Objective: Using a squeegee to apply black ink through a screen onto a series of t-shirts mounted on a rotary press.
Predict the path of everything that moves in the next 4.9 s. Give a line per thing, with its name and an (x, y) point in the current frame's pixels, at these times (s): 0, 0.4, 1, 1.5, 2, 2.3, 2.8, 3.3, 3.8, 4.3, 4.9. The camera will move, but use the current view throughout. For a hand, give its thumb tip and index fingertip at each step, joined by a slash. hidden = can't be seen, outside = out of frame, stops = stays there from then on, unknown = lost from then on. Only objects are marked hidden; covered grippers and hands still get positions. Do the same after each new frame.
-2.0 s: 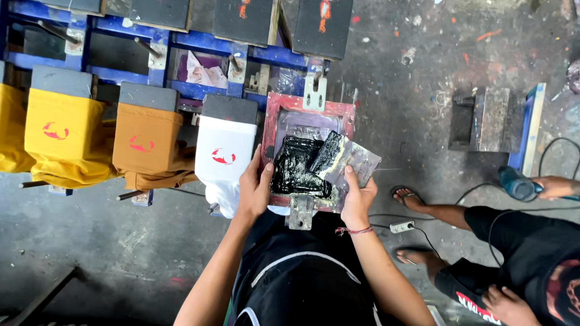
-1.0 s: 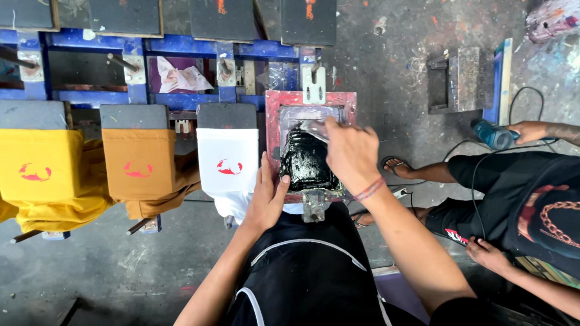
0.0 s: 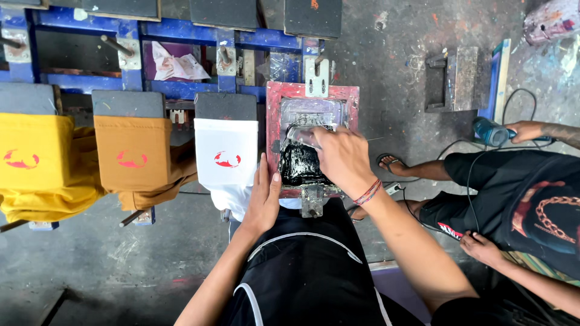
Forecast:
red printing screen frame: (313, 140) (312, 142) (311, 141) (309, 139) (312, 142) (308, 149) (223, 156) (219, 150) (224, 144) (219, 143) (224, 145)
small ink-stained squeegee: (306, 137) (308, 161) (313, 185) (311, 184) (314, 184) (311, 195) (228, 175) (224, 167) (232, 187) (226, 186) (229, 150)
left hand: (276, 173)/(262, 153) (275, 178)/(262, 157) (280, 171)/(264, 152) (304, 195)/(260, 150) (306, 194)/(258, 151) (298, 209)/(248, 166) (212, 194)/(172, 165) (207, 183)/(169, 156) (211, 189)/(171, 156) (204, 188)/(166, 151) (203, 188)/(174, 155)
right hand: (320, 149)/(318, 141) (313, 166)/(305, 167) (325, 187)/(311, 175) (323, 191)/(309, 178) (340, 193)/(358, 142) (342, 204)/(356, 144) (257, 182)/(286, 144) (254, 175)/(281, 138) (255, 182)/(281, 134) (253, 187)/(281, 136) (239, 167)/(232, 159)

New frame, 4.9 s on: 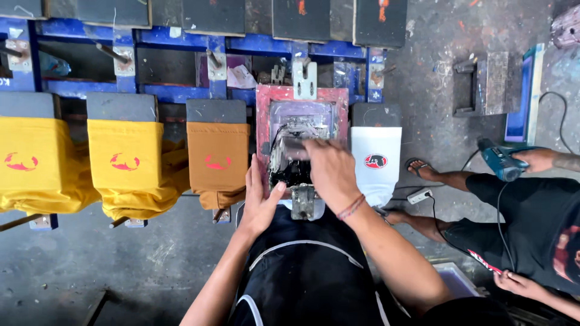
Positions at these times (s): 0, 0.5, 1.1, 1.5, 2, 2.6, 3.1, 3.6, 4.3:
red printing screen frame: (302, 142) (300, 139) (300, 137) (302, 138) (216, 149) (211, 141) (208, 138) (209, 137) (211, 141)
small ink-stained squeegee: (302, 148) (301, 169) (302, 176) (305, 176) (220, 183) (218, 179) (214, 177) (219, 157) (208, 183)
left hand: (286, 183)/(252, 153) (286, 180)/(253, 149) (294, 188)/(248, 148) (294, 185)/(250, 147) (205, 184)/(162, 157) (198, 189)/(160, 153) (197, 186)/(160, 148) (195, 186)/(162, 149) (200, 191)/(162, 146)
right hand: (313, 163)/(304, 156) (310, 174)/(303, 162) (312, 187)/(300, 167) (321, 182)/(348, 135) (243, 178)/(277, 135) (236, 185)/(270, 134) (230, 184)/(265, 132) (229, 171)/(217, 159) (203, 207)/(225, 144)

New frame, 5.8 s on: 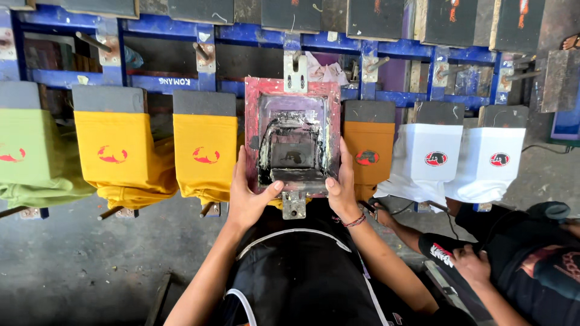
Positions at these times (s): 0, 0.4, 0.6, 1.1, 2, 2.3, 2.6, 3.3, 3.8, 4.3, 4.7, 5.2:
red printing screen frame: (292, 138) (290, 137) (292, 135) (292, 137) (265, 149) (200, 144) (202, 132) (204, 139) (201, 135) (200, 135) (200, 137) (176, 143)
small ink-stained squeegee: (295, 178) (294, 176) (293, 155) (294, 155) (268, 189) (202, 162) (207, 170) (204, 176) (205, 173) (208, 145) (196, 181) (178, 184)
left hand: (283, 185)/(240, 146) (281, 179)/(240, 144) (281, 180)/(243, 143) (281, 189)/(242, 145) (252, 198)/(213, 164) (179, 173)/(147, 148) (184, 166)/(154, 138) (191, 183)/(152, 141) (188, 181)/(155, 140) (186, 186)/(155, 140) (190, 195)/(151, 142) (157, 199)/(127, 153)
right hand: (327, 183)/(342, 138) (297, 196)/(322, 137) (306, 166)/(297, 157) (304, 164)/(293, 155) (292, 194)/(321, 145) (230, 172)/(262, 141) (227, 165)/(263, 130) (219, 178)/(263, 135) (214, 185)/(210, 167) (224, 158)/(214, 150) (198, 205)/(218, 147) (197, 191)/(243, 135)

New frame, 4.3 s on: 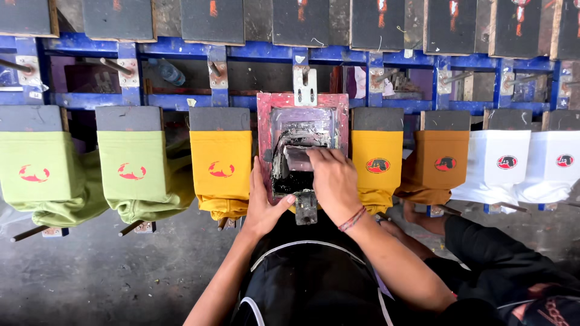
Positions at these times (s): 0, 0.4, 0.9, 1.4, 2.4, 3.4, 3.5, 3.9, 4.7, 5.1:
red printing screen frame: (303, 149) (301, 151) (288, 157) (213, 157) (218, 156) (217, 154) (205, 158) (117, 164) (126, 154) (120, 154)
small ink-stained squeegee: (304, 158) (307, 191) (292, 195) (218, 177) (227, 165) (221, 197) (208, 205) (121, 182) (127, 195) (124, 197)
left hand: (297, 196)/(255, 155) (298, 204)/(252, 157) (283, 208)/(239, 168) (199, 188)/(166, 161) (205, 202)/(171, 160) (207, 212)/(171, 164) (187, 219)/(151, 171) (86, 201)/(66, 171) (106, 205)/(78, 165) (101, 208)/(76, 165)
right hand: (319, 169)/(307, 162) (310, 213)/(325, 159) (315, 200)/(339, 147) (240, 185)/(272, 147) (239, 178)/(229, 170) (230, 207)/(270, 154) (224, 210)/(264, 156) (150, 192)/(197, 154) (144, 205)/(195, 154) (135, 205)/(190, 153)

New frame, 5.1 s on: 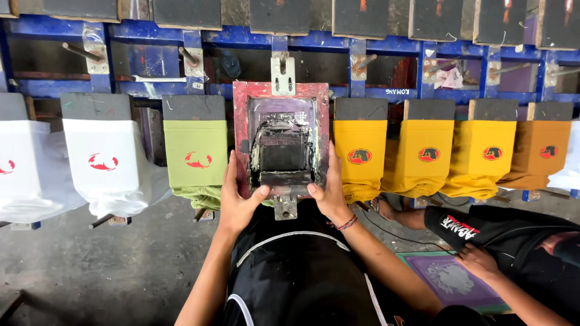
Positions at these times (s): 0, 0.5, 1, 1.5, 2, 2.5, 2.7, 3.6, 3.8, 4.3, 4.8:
red printing screen frame: (282, 141) (281, 141) (281, 140) (282, 142) (199, 152) (184, 145) (185, 142) (186, 142) (186, 145) (189, 142) (91, 158)
small ink-stained squeegee: (285, 181) (285, 158) (284, 166) (285, 181) (203, 173) (190, 186) (192, 183) (195, 154) (192, 188) (193, 184) (96, 176)
left hand: (272, 191)/(233, 152) (269, 183)/(232, 149) (272, 191)/(232, 148) (275, 195)/(232, 152) (178, 191)/(146, 167) (173, 193)/(138, 154) (177, 192)/(139, 151) (173, 193)/(142, 152) (177, 200)/(138, 151) (181, 197)/(141, 154) (57, 195)/(37, 169)
right hand: (307, 188)/(333, 141) (297, 169)/(289, 161) (293, 173)/(285, 165) (302, 190)/(329, 141) (230, 182)/(260, 143) (209, 188)/(249, 138) (211, 188)/(250, 139) (214, 165)/(202, 158) (208, 188)/(196, 178) (209, 191)/(248, 142) (124, 185)/(169, 145)

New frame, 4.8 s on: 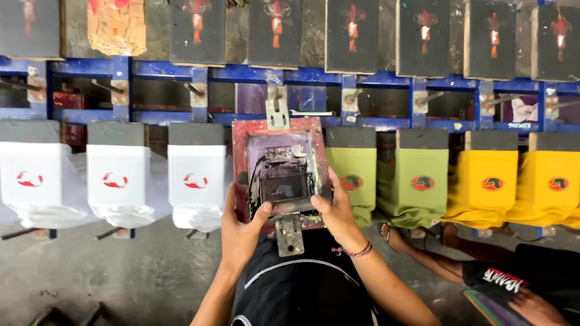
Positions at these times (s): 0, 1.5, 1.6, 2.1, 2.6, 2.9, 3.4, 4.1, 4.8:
red printing screen frame: (281, 175) (274, 159) (274, 163) (272, 163) (272, 164) (220, 174) (182, 167) (186, 163) (192, 163)
small ink-stained squeegee: (285, 190) (277, 174) (273, 199) (272, 202) (273, 203) (223, 192) (183, 185) (188, 186) (185, 200)
left hand: (270, 204)/(234, 183) (261, 202)/(231, 168) (261, 202)/(230, 167) (264, 213)/(227, 170) (261, 214)/(222, 175) (205, 207)/(173, 184) (155, 198)/(138, 177) (159, 193)/(138, 169) (175, 200)/(150, 168)
right hand: (313, 198)/(330, 165) (286, 184)/(276, 177) (284, 201)/(275, 193) (277, 217)/(270, 195) (294, 215)/(326, 167) (250, 203)/(280, 160) (209, 195)/(249, 168) (216, 194)/(251, 162) (187, 216)/(188, 185)

